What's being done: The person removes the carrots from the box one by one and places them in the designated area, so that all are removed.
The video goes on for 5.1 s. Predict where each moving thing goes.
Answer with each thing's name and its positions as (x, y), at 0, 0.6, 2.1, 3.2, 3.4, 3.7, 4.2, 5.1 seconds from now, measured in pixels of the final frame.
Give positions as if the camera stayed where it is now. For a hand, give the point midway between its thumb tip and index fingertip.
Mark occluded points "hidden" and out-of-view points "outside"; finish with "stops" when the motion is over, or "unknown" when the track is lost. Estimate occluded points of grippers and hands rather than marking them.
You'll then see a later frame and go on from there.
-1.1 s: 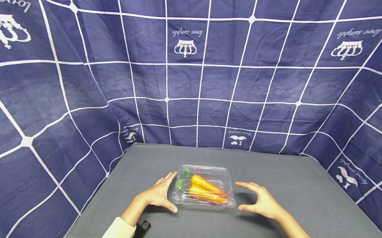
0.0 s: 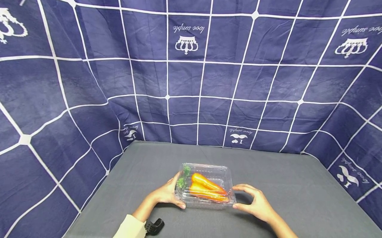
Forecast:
clear plastic clamshell box: (205, 186) (205, 186) (206, 179) (206, 174) (206, 174) (206, 176) (205, 178) (205, 179)
right hand: (232, 201) (233, 198) (233, 154) (228, 159) (227, 162) (227, 164) (225, 166) (222, 163)

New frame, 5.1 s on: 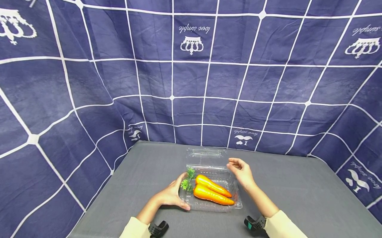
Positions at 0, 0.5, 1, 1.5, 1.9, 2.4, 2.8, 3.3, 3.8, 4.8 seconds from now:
orange carrot with green top: (211, 185) (211, 185) (210, 183) (210, 185) (211, 181) (215, 177) (224, 174) (236, 175) (245, 179) (249, 184)
right hand: (227, 165) (207, 174) (203, 183) (202, 186) (204, 179) (211, 172) (221, 169) (234, 170) (244, 174) (249, 181)

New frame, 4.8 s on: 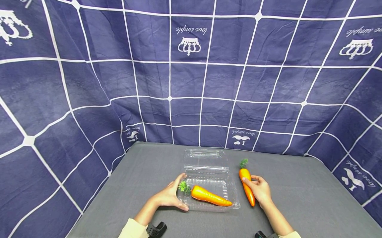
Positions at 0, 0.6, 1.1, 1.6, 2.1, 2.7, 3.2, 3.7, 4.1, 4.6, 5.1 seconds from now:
orange carrot with green top: (208, 196) (208, 196) (208, 196) (208, 196) (208, 196) (208, 196) (208, 196) (207, 197) (209, 194) (211, 183) (220, 176)
right hand: (247, 181) (247, 182) (249, 182) (241, 175) (224, 174) (204, 182) (199, 194) (199, 201) (199, 197) (204, 180) (218, 168)

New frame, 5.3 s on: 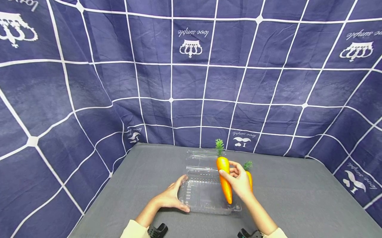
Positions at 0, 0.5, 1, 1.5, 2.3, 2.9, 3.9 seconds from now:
orange carrot with green top: (224, 177) (233, 177) (245, 180) (255, 185) (274, 186) (282, 189) (283, 191)
right hand: (223, 169) (232, 169) (245, 172) (256, 176) (275, 179) (282, 182) (284, 185)

